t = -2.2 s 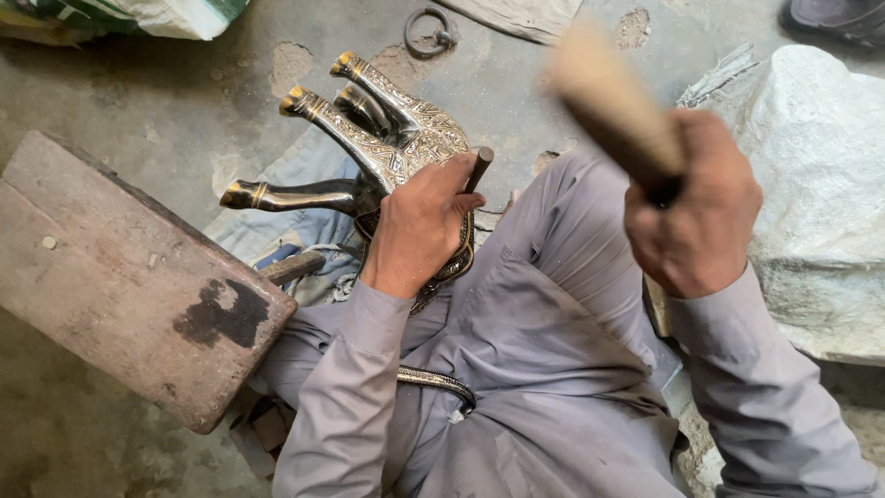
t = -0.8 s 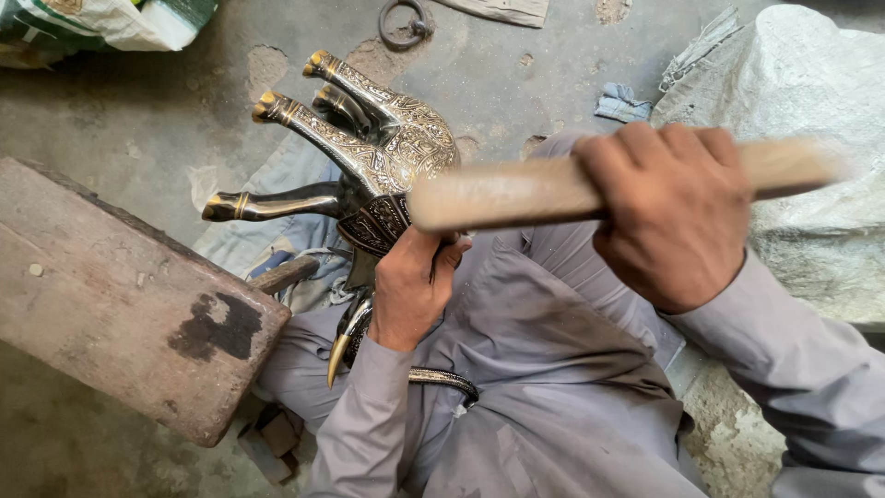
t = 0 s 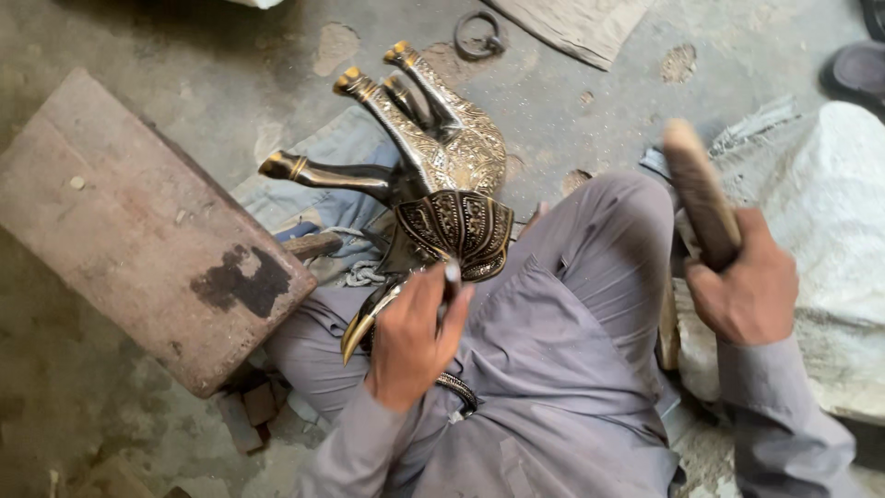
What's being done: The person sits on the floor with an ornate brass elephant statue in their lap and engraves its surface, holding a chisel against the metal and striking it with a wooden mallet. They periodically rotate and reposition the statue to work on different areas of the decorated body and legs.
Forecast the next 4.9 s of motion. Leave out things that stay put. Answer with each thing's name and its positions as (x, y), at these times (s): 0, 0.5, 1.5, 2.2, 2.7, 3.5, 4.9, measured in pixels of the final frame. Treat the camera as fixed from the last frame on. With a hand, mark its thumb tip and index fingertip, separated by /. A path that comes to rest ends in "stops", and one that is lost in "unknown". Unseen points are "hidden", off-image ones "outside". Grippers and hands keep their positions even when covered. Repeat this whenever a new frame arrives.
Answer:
small metal chisel: (449, 286) (471, 381) (434, 155) (449, 161) (396, 162) (424, 162) (421, 193)
wooden stick mallet: (709, 214) (677, 318) (736, 192) (619, 102) (626, 108) (557, 59) (521, 85)
left hand: (471, 296)/(458, 270) (460, 390)/(457, 381) (457, 181)/(428, 144) (460, 183)/(445, 146) (432, 176)/(409, 157) (446, 179)/(421, 157) (440, 195)/(421, 191)
right hand: (694, 260)/(720, 226) (648, 315)/(678, 274) (690, 245)/(716, 215) (661, 127)/(645, 91) (678, 154)/(657, 102) (640, 85)/(592, 51) (582, 83)/(537, 63)

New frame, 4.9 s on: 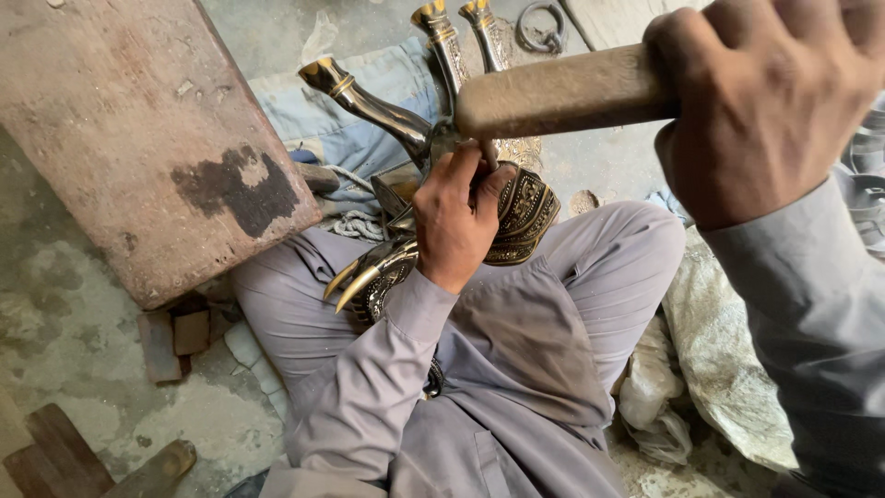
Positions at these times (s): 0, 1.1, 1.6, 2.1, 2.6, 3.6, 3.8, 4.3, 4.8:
small metal chisel: (489, 156) (491, 162) (495, 163) (551, 161) (531, 155) (525, 166) (516, 157) (537, 177) (541, 188)
wooden stick mallet: (657, 80) (654, 64) (689, 103) (767, 103) (717, 109) (699, 114) (715, 85) (736, 109) (716, 128)
left hand: (512, 165)/(487, 154) (513, 176)/(489, 166) (523, 173)/(505, 152) (543, 183)/(554, 147) (545, 178)/(527, 154) (545, 184)/(518, 173) (543, 185)/(517, 173) (547, 197)/(541, 167) (539, 206)/(540, 177)
right hand: (716, 100)/(691, 63) (687, 73)/(676, 68) (733, 111)/(728, 98) (765, 154)/(764, 126) (738, 119)/(745, 115) (759, 124)/(739, 99) (767, 141)/(747, 86) (748, 141)/(741, 110) (734, 148)/(727, 131)

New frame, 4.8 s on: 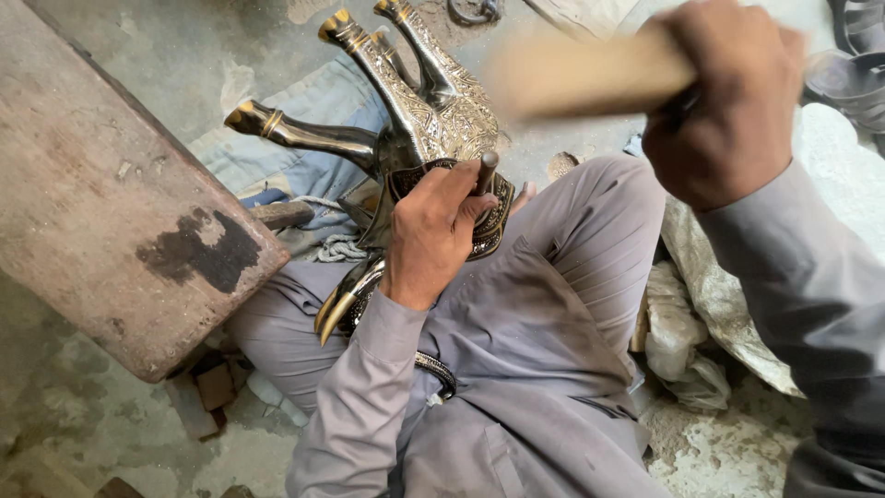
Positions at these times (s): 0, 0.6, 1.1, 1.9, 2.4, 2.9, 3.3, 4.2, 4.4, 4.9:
small metal chisel: (484, 177) (490, 186) (492, 199) (396, 345) (422, 230) (464, 183) (466, 181) (460, 185) (402, 310) (458, 351)
wooden stick mallet: (643, 69) (677, 90) (683, 112) (716, 182) (700, 254) (693, 148) (602, 135) (658, 198) (712, 191) (648, 318)
left hand: (488, 195)/(479, 167) (479, 205)/(491, 170) (482, 211)/(489, 184) (414, 332)/(402, 320) (451, 247)/(431, 225) (481, 197)/(465, 165) (477, 197)/(463, 167) (464, 206)/(457, 178) (428, 295)/(416, 281) (447, 357)/(440, 347)
right hand: (670, 85)/(653, 70) (666, 88)/(656, 74) (673, 101)/(660, 91) (676, 224)/(713, 207) (669, 274)/(702, 252) (717, 191)/(736, 138) (644, 116)/(638, 79) (686, 206)/(669, 146) (692, 241)/(728, 188) (626, 304)/(642, 261)

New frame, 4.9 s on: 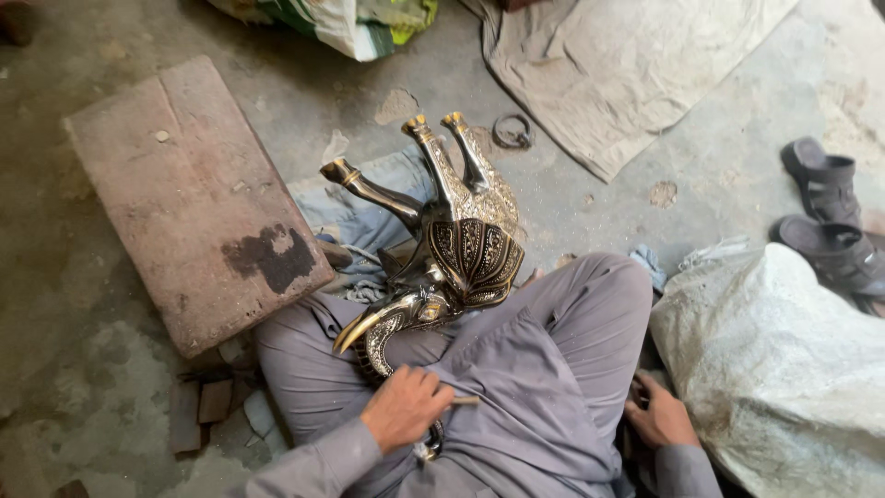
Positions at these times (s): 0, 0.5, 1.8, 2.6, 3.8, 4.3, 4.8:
ornate brass elephant statue: (456, 242) (473, 219) (477, 78) (436, 74) hidden hidden (394, 146)
small metal chisel: (454, 401) (480, 344) (265, 96) (237, 221) stops
wooden stick mallet: (636, 408) (635, 427) hidden hidden hidden hidden hidden
left hand: (442, 405)/(437, 394) (476, 356)/(448, 348) (276, 122)/(283, 127) (244, 227)/(233, 225) (240, 222)/(231, 229) (244, 227)/(229, 224) (239, 224)/(227, 223)
right hand: (617, 395)/(635, 357) (653, 361)/(655, 335) (695, 10)/(660, 25) outside unknown

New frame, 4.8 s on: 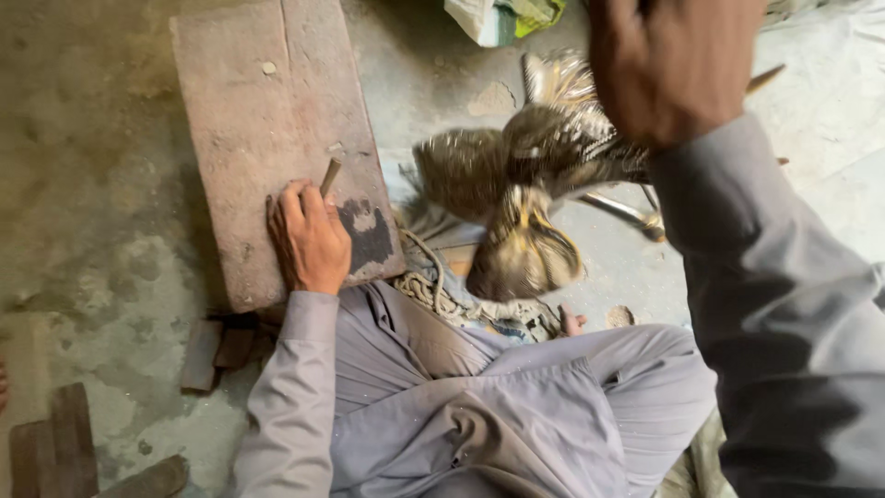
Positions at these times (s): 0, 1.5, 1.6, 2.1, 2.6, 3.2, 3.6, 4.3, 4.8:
ornate brass elephant statue: (532, 166) (503, 303) (499, 305) (509, 309) stops
small metal chisel: (326, 183) (386, 286) (382, 289) (414, 262) (407, 283) (380, 322) (419, 326) hidden hidden
wooden stick mallet: hidden hidden hidden hidden hidden hidden (738, 470) (608, 371) (591, 368)
left hand: (331, 191)/(318, 185) (397, 299)/(410, 300) (393, 300)/(406, 306) (421, 281)/(436, 288) (411, 297)/(416, 290) (402, 330)/(390, 324) (443, 338)/(425, 317) (488, 365)/(479, 338) (485, 364)/(483, 344)
right hand: (587, 14)/(597, 27) outside outside outside (786, 403)/(785, 381) (672, 462)/(691, 458) (726, 451)/(770, 439) (582, 358)/(552, 318) (587, 352)/(551, 318)

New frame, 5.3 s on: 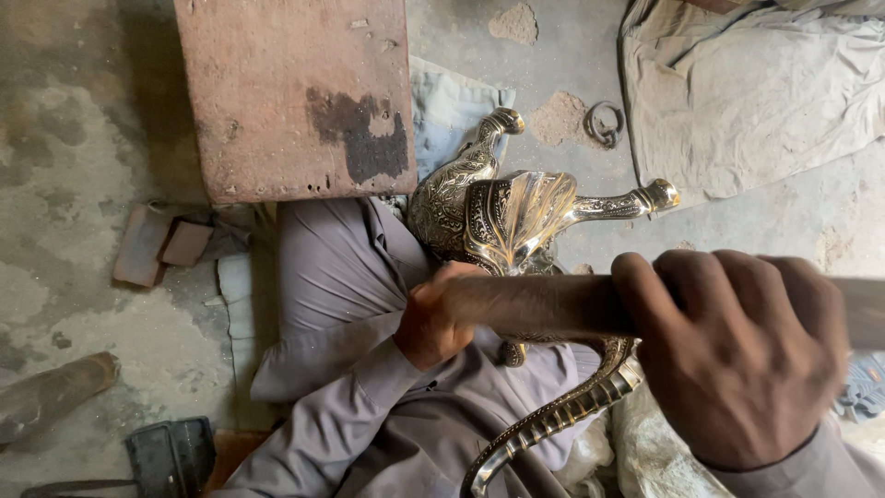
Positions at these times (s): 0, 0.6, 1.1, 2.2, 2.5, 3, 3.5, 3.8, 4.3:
small metal chisel: hidden (407, 235) (424, 234) (545, 228) (537, 233) (515, 190) (565, 153) (588, 113) (610, 123)
wooden stick mallet: (664, 307) (751, 211) (743, 239) (733, 262) (691, 240) (708, 316) (689, 331) (692, 309) (713, 243)
left hand: (482, 302)/(482, 277) (424, 247)/(412, 233) (444, 250)/(434, 236) (543, 247)/(547, 214) (541, 254)/(539, 218) (534, 209)/(527, 184) (581, 169)/(575, 132) (596, 147)/(594, 108) (608, 152)/(614, 107)
right hand: (657, 300)/(641, 255) (752, 256)/(747, 229) (757, 255)/(749, 233) (722, 269)/(756, 237) (707, 236)/(701, 215) (664, 329)/(691, 309) (653, 343)/(680, 326) (656, 324)/(687, 301) (685, 266)/(725, 238)

